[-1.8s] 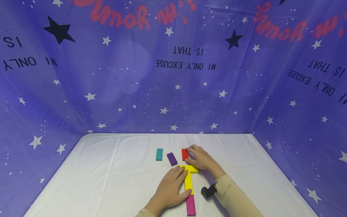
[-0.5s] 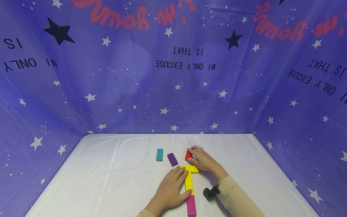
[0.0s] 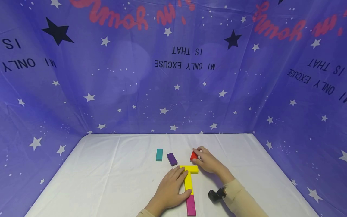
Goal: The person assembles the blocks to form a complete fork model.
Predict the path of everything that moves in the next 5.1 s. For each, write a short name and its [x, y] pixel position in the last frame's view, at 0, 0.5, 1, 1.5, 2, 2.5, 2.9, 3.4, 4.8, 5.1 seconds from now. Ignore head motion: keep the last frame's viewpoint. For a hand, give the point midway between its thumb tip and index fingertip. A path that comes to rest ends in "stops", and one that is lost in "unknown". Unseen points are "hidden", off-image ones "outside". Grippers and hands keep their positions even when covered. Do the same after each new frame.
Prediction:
right hand: [192, 155] [195, 157] [196, 159] [196, 159] stops

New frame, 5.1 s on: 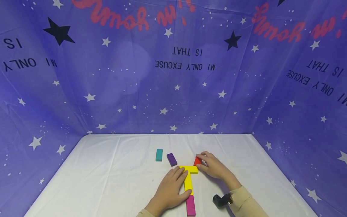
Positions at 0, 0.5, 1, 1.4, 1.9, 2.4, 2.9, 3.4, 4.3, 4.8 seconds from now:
right hand: [196, 162] [196, 161] [196, 162] [196, 163] [193, 167] [191, 173] unknown

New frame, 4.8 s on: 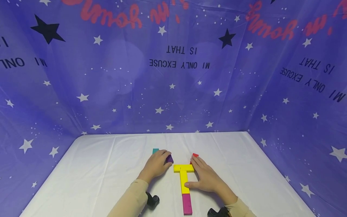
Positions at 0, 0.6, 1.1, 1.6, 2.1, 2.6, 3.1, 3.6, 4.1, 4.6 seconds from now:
dark purple rectangular block: [169, 158] [173, 157] [180, 158] stops
left hand: [170, 159] [175, 157] [183, 159] stops

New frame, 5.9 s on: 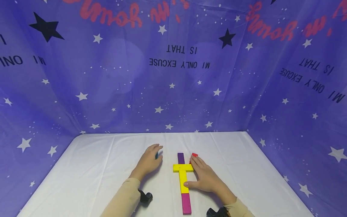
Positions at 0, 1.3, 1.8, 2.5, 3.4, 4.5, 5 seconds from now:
teal rectangular block: [156, 155] [154, 154] [155, 155] [162, 155] [170, 158] stops
left hand: [161, 152] [156, 154] [157, 155] [163, 155] [171, 158] stops

